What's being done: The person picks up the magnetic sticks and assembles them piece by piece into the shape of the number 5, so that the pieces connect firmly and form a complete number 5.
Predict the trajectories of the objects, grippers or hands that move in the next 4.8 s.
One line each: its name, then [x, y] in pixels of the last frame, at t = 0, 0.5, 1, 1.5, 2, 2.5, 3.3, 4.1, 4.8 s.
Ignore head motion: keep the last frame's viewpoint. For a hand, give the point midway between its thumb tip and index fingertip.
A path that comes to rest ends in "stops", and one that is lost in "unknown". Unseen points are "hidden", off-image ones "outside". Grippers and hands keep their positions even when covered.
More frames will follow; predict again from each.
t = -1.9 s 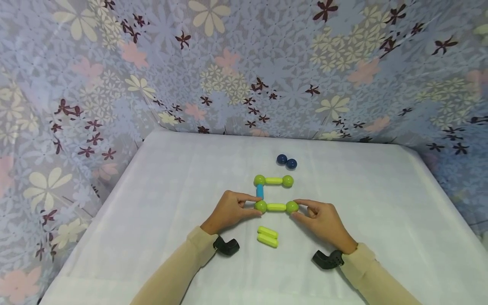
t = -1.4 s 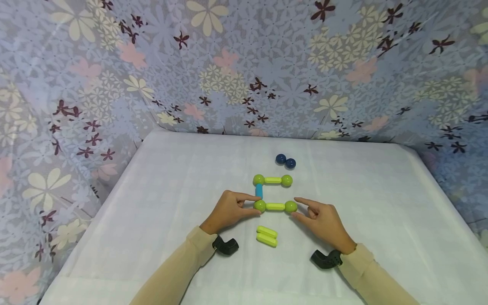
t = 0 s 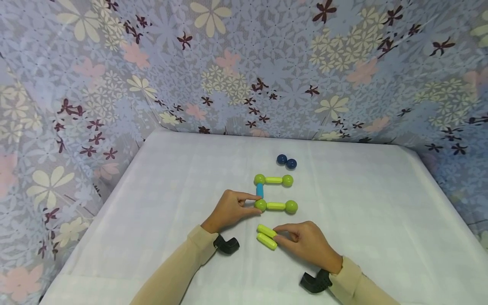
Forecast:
lime green magnetic stick: [267, 231] [270, 230] [289, 227] [301, 223] [299, 221] [293, 223] stops
left hand: [268, 205] [267, 205] [268, 205] [268, 206] [268, 205] [268, 205] [268, 204] [279, 178] [288, 157]
right hand: [278, 234] [282, 233] [300, 231] [310, 229] [306, 228] [302, 227] [296, 204] stops

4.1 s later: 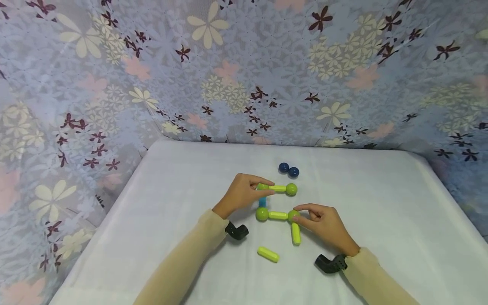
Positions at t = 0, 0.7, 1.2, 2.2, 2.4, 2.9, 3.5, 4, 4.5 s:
lime green magnetic stick: [268, 254] [268, 254] [268, 254] [268, 254] [268, 254] [279, 252] stops
dark blue magnetic ball: [284, 168] [284, 167] [283, 168] [281, 230] [289, 248] [294, 253] stops
left hand: [280, 188] [290, 165] [290, 167] [288, 230] [295, 246] [299, 253] [302, 252] [299, 252] [279, 255]

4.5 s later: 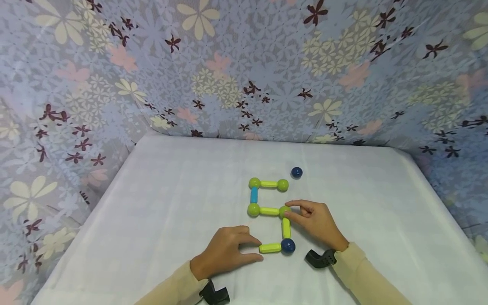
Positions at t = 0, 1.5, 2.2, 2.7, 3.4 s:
dark blue magnetic ball: [297, 172] [297, 172] [307, 174] [287, 184] [250, 250]
left hand: [269, 250] [290, 177] [302, 173] [285, 184] [259, 246]
right hand: [290, 209] [295, 247] stops

